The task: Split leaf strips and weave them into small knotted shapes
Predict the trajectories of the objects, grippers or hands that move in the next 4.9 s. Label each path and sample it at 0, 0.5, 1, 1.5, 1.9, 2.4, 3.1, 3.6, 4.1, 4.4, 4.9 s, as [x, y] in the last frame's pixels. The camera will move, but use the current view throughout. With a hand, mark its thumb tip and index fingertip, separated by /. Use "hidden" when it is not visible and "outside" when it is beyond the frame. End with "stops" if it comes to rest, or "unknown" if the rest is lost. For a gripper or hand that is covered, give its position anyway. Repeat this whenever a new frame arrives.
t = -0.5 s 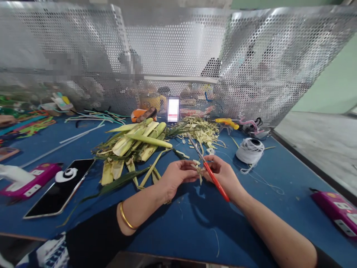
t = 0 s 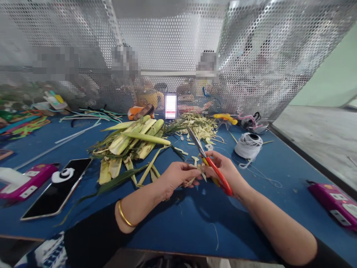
red and yellow scissors: [209, 162] [210, 162] [206, 182] [222, 158] [206, 153] [200, 158] [203, 159] [203, 158] [215, 162] [211, 154] [207, 156]
small woven leaf knot: [199, 170] [198, 171] [176, 156] [164, 147] [160, 144] [177, 152] [181, 153] hidden hidden hidden hidden
left hand: [205, 173]/[201, 174] [205, 175]/[200, 177] [182, 145]/[181, 150] [166, 137]/[168, 139] [161, 134]/[164, 137] [180, 149]/[181, 150] [176, 154]/[180, 156] [178, 152]/[178, 147] [160, 138]/[162, 140] [138, 144]/[142, 144] [148, 174]/[148, 175]
right hand: [197, 170]/[201, 158] [198, 168]/[200, 160] [206, 192]/[200, 181] [216, 161]/[211, 154] [201, 154]/[202, 153] [199, 153]/[199, 152] [207, 142]/[208, 144] [212, 167]/[207, 150] [215, 161]/[211, 157] [211, 155]/[211, 150] [209, 158]/[211, 157]

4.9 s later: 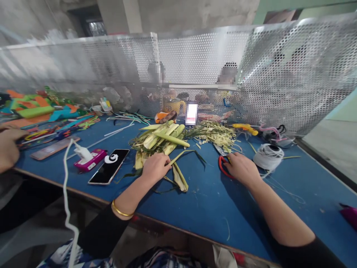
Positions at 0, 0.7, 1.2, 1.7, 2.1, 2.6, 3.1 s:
long pale green leaf: [175, 159] [218, 159] [221, 161] [221, 162] [197, 167] [188, 161] [187, 161]
left hand: [171, 167]/[170, 168] [219, 167]/[214, 168] [215, 171]/[210, 171] [217, 171]/[211, 174] [207, 159]/[208, 163] [197, 151]/[199, 154] [194, 149]/[197, 153]
right hand: [226, 162]/[228, 162] [224, 149]/[225, 156] [238, 144]/[242, 150] [241, 143]/[244, 149] [223, 157]/[225, 158] [226, 165]/[225, 156] [216, 163]/[219, 154]

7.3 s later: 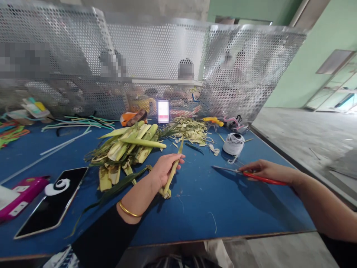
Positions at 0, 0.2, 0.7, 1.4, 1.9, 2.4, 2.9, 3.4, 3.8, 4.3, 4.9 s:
red and yellow scissors: [248, 175] [238, 167] [255, 208] [218, 191] [210, 174] [207, 181] [193, 149] [201, 156] [205, 155] stops
long pale green leaf: [174, 167] [173, 167] [170, 166] [168, 162] [167, 163] [155, 153] [158, 155] [174, 167] [185, 170] [195, 166] [186, 154]
left hand: [183, 155]/[184, 158] [182, 155]/[184, 158] [180, 152]/[181, 154] [174, 148]/[177, 149] [174, 148]/[177, 150] [160, 140]/[163, 140] [164, 142]/[166, 143] [183, 152]/[181, 154] [192, 156]/[193, 163] [197, 168]/[198, 173] [186, 161]/[184, 164]
right hand: [239, 174]/[233, 171] [235, 172]/[229, 168] [254, 210]/[238, 204] [217, 191]/[209, 189] [210, 176]/[205, 174] [210, 183]/[200, 181] [194, 156]/[191, 154] [202, 159]/[199, 153] [189, 153]/[192, 158] [197, 145]/[199, 151] [188, 164]/[190, 166]

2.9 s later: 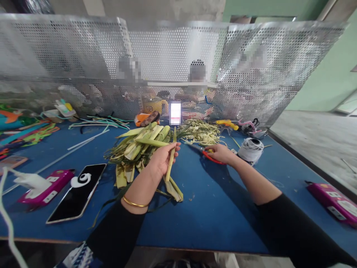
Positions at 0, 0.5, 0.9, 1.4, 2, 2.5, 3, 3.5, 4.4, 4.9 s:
red and yellow scissors: [208, 153] [215, 161] [222, 161] stops
long pale green leaf: [171, 156] [187, 170] [198, 174] [209, 170] [200, 157] [196, 157] [196, 157] [213, 159] [206, 185] [209, 186]
left hand: [177, 143]/[180, 145] [196, 155]/[195, 157] [207, 160]/[207, 167] [212, 172]/[212, 178] [199, 164]/[197, 168] [198, 161]/[196, 164] [194, 160]/[192, 161] [201, 156]/[201, 160] [208, 165]/[203, 163] [206, 168]/[199, 163]
right hand: [207, 160]/[203, 157] [215, 163]/[212, 157] [204, 157]/[206, 162] [212, 149]/[214, 155] [201, 168]/[203, 170] [200, 166]/[200, 165] [202, 165]/[195, 157] [216, 154]/[216, 160] [204, 164]/[205, 164] [202, 163]/[204, 164]

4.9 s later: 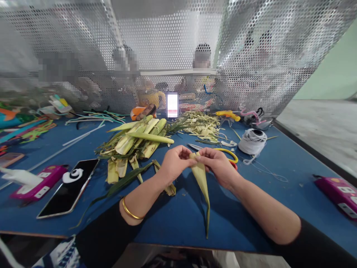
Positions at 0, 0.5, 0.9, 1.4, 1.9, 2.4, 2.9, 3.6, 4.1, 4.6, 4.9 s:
long pale green leaf: [201, 181] [198, 178] [197, 179] [192, 181] [188, 180] [185, 172] [181, 163] [194, 181] [204, 188] [196, 188] [196, 186]
narrow leaf strip: hidden hidden hidden hidden hidden hidden [203, 195] [226, 185] [225, 186] stops
left hand: [199, 162]/[192, 157] [195, 152]/[192, 156] [198, 153]/[192, 159] [199, 153]/[196, 158] [197, 153]/[192, 159] [184, 149]/[182, 155] [176, 146]/[175, 152] [195, 152]/[197, 158] [196, 155]/[198, 162] stops
right hand: [194, 157]/[198, 158] [195, 155]/[199, 157] [194, 155]/[197, 158] [195, 154]/[196, 156] [198, 154]/[200, 158] [205, 163]/[205, 165] [271, 255]/[273, 260] [195, 146]/[196, 146] [196, 155]/[197, 156] [196, 157]/[201, 160] [197, 157]/[199, 160]

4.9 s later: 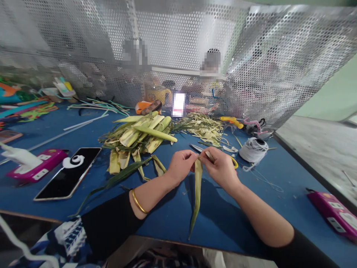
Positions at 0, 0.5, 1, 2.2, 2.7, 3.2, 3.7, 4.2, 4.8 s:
long pale green leaf: [197, 186] [193, 181] [187, 178] [179, 168] [189, 175] [189, 178] [192, 183] [188, 185] [190, 156]
narrow leaf strip: [226, 190] [226, 191] hidden hidden [221, 178] [224, 187] [206, 188] hidden hidden
left hand: [199, 155]/[199, 162] [200, 153]/[199, 160] [195, 152]/[196, 157] [178, 139]/[175, 148] [198, 152]/[195, 154] [201, 158]/[204, 164] [206, 159]/[208, 165] [206, 160]/[202, 166] [193, 145]/[195, 151]

